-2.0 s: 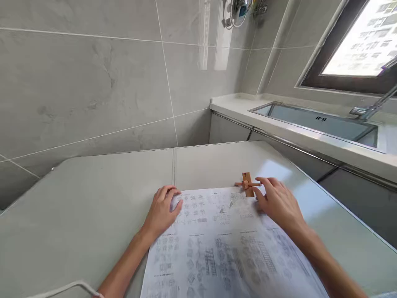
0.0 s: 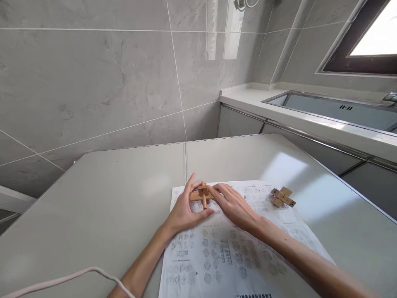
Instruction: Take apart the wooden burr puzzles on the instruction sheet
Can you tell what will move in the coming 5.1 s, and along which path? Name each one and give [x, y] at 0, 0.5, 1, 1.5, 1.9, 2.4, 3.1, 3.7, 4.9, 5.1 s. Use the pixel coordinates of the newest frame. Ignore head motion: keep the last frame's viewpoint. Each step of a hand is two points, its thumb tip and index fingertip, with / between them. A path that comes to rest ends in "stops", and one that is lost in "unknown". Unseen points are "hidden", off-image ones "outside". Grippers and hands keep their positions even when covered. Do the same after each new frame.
flat wooden puzzle slat with side notch: [201, 196] [204, 197] [208, 200] [209, 200] [211, 196] [211, 199] [202, 192] [198, 188] [211, 200] [211, 201]
flat wooden puzzle slat with C-shaped cutout: [203, 191] [206, 192] [210, 193] [209, 193] [207, 191] [209, 194] [197, 188] [195, 186] [218, 202] [218, 202]
flat wooden puzzle slat with closed slot: [205, 199] [208, 201] [211, 204] [211, 201] [210, 201] [212, 202] [219, 194] [217, 200] stops
left hand: [213, 210]/[195, 172] [216, 212]/[202, 178] [219, 216]/[209, 183] [214, 206]/[213, 186] [207, 195]/[209, 188] [208, 197]/[210, 197] [198, 187]/[198, 192] [194, 183]/[195, 191] [213, 200]/[209, 206] [213, 200]/[211, 206]
right hand: [220, 198]/[202, 189] [217, 198]/[206, 192] [217, 200]/[214, 205] [216, 200]/[210, 195] [216, 202]/[209, 188] [214, 219]/[210, 183] [218, 208]/[215, 177] [216, 215]/[209, 187] [216, 215]/[212, 183] [218, 212]/[214, 185]

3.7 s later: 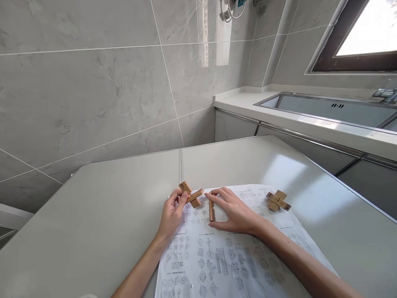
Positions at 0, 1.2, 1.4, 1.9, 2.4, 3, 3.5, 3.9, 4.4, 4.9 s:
flat wooden puzzle slat with side notch: [192, 197] [204, 209] [204, 210] [199, 207] [200, 205] [200, 204] [200, 203] [189, 199] [191, 210] [195, 210]
flat wooden puzzle slat with C-shaped cutout: [190, 195] [213, 210] [213, 210] [211, 209] [211, 209] [211, 209] [211, 209] [212, 209] [212, 209] [205, 210]
flat wooden puzzle slat with closed slot: [212, 209] [210, 210] [211, 210] [215, 209] [215, 207] [215, 206] [215, 205] [222, 194] [222, 203] [215, 209]
left hand: [188, 192]/[189, 200] [205, 210]/[203, 216] [205, 209]/[205, 215] [201, 206]/[201, 212] [199, 205]/[198, 210] [199, 204]/[197, 210] [198, 203]/[196, 210] [187, 193]/[186, 204] [192, 197]/[191, 205] [195, 202]/[193, 200]
right hand: [212, 224]/[203, 195] [211, 224]/[205, 192] [212, 221]/[206, 194] [218, 219]/[210, 193] [220, 218]/[209, 192] [219, 216]/[210, 191] [220, 214]/[212, 189] [222, 207]/[219, 180] [222, 218]/[215, 191] [214, 226]/[208, 196]

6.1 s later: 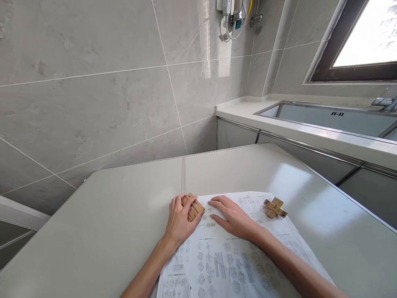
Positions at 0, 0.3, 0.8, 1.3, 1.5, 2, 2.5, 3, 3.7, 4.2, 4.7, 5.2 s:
flat wooden puzzle slat with side notch: [189, 212] [185, 211] [174, 217] stops
flat wooden puzzle slat with C-shaped cutout: [193, 209] [188, 207] [179, 209] stops
flat wooden puzzle slat with closed slot: [197, 204] [190, 203] [183, 202] stops
chunky wooden cross burr puzzle: [275, 209] [275, 209] [275, 209] [275, 209] [275, 209] [275, 209] [275, 209] [275, 209] [275, 208] [274, 206] [245, 207] [201, 207]
left hand: [201, 211]/[198, 198] [194, 206]/[188, 197] [207, 224]/[214, 218] [211, 232]/[219, 220] [211, 232]/[220, 220] [210, 231]/[219, 219] [211, 231]/[219, 215] [210, 229]/[217, 214] [210, 229]/[217, 221] [210, 230]/[216, 222] [211, 231]/[218, 223] [190, 205]/[208, 212]
right hand: [213, 216]/[206, 205] [214, 216]/[207, 206] [215, 215]/[208, 211] [216, 211]/[211, 211] [216, 211]/[211, 211] [216, 211]/[211, 211] [217, 211]/[212, 211] [220, 199]/[224, 198] [249, 205]/[266, 204] [252, 203]/[266, 203] [231, 206]/[244, 207] [193, 229]/[200, 217]

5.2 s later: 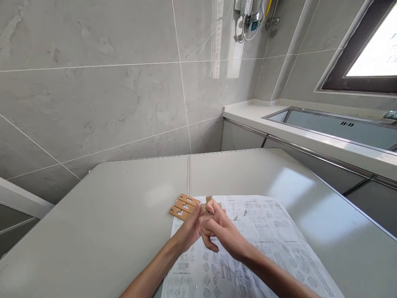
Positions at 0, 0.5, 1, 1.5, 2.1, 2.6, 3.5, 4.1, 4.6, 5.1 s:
left hand: [200, 203]/[216, 211] [200, 203]/[213, 206] [198, 199]/[208, 200] [199, 202]/[210, 202] [201, 206]/[214, 202] [201, 205]/[214, 204] [203, 221]/[210, 203] [205, 217]/[215, 205] [208, 219]/[212, 201] [215, 218]/[211, 197]
right hand: [204, 227]/[211, 216] [207, 233]/[213, 226] [215, 212]/[223, 224] [209, 207]/[217, 234] [207, 214]/[213, 228] [207, 212]/[216, 230] [214, 205]/[213, 236] [207, 223]/[216, 240] [203, 221]/[213, 234] [208, 222]/[212, 226]

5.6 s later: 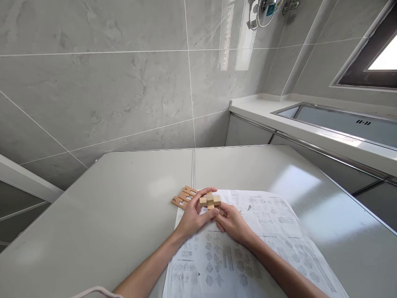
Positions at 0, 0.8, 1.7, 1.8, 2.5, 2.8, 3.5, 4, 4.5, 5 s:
chunky wooden cross burr puzzle: [210, 200] [208, 198] [210, 201] [210, 201] [199, 194] [200, 194] [203, 196] [206, 199] stops
left hand: [218, 211]/[214, 191] [214, 204]/[213, 189] [207, 200]/[214, 190] [206, 200]/[215, 190] [193, 188]/[204, 184] [194, 186]/[205, 189] [201, 189]/[211, 191] [208, 194]/[215, 197] [212, 198]/[217, 204] [213, 199]/[218, 200]
right hand: [209, 211]/[211, 216] [212, 205]/[208, 211] [217, 201]/[206, 205] [217, 200]/[207, 205] [209, 215]/[207, 206] [209, 220]/[207, 203] [212, 215]/[210, 198] [210, 218]/[209, 192] [210, 215]/[206, 196] [212, 212]/[206, 195]

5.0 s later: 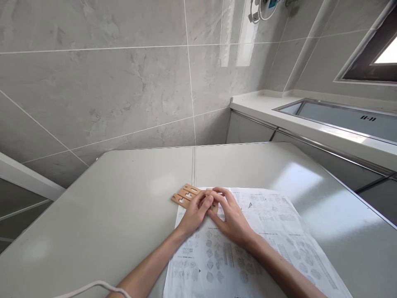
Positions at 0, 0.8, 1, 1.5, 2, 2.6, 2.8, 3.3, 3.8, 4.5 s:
chunky wooden cross burr puzzle: [209, 196] [208, 198] [208, 198] [209, 197] [213, 199] [212, 202] [213, 202] [210, 208] [208, 207] [210, 203]
left hand: [213, 196]/[218, 197] [213, 196]/[215, 190] [212, 195]/[215, 190] [213, 197]/[215, 192] [220, 205]/[214, 191] [224, 211]/[212, 192] [223, 212]/[213, 191] [225, 220]/[218, 195] [222, 210]/[220, 206] [208, 195]/[217, 191]
right hand: [212, 210]/[206, 193] [212, 208]/[207, 194] [213, 209]/[208, 193] [215, 210]/[207, 196] [217, 208]/[211, 191] [219, 209]/[213, 195] [219, 210]/[212, 195] [214, 212]/[208, 198] [217, 214]/[206, 197] [214, 204]/[209, 201]

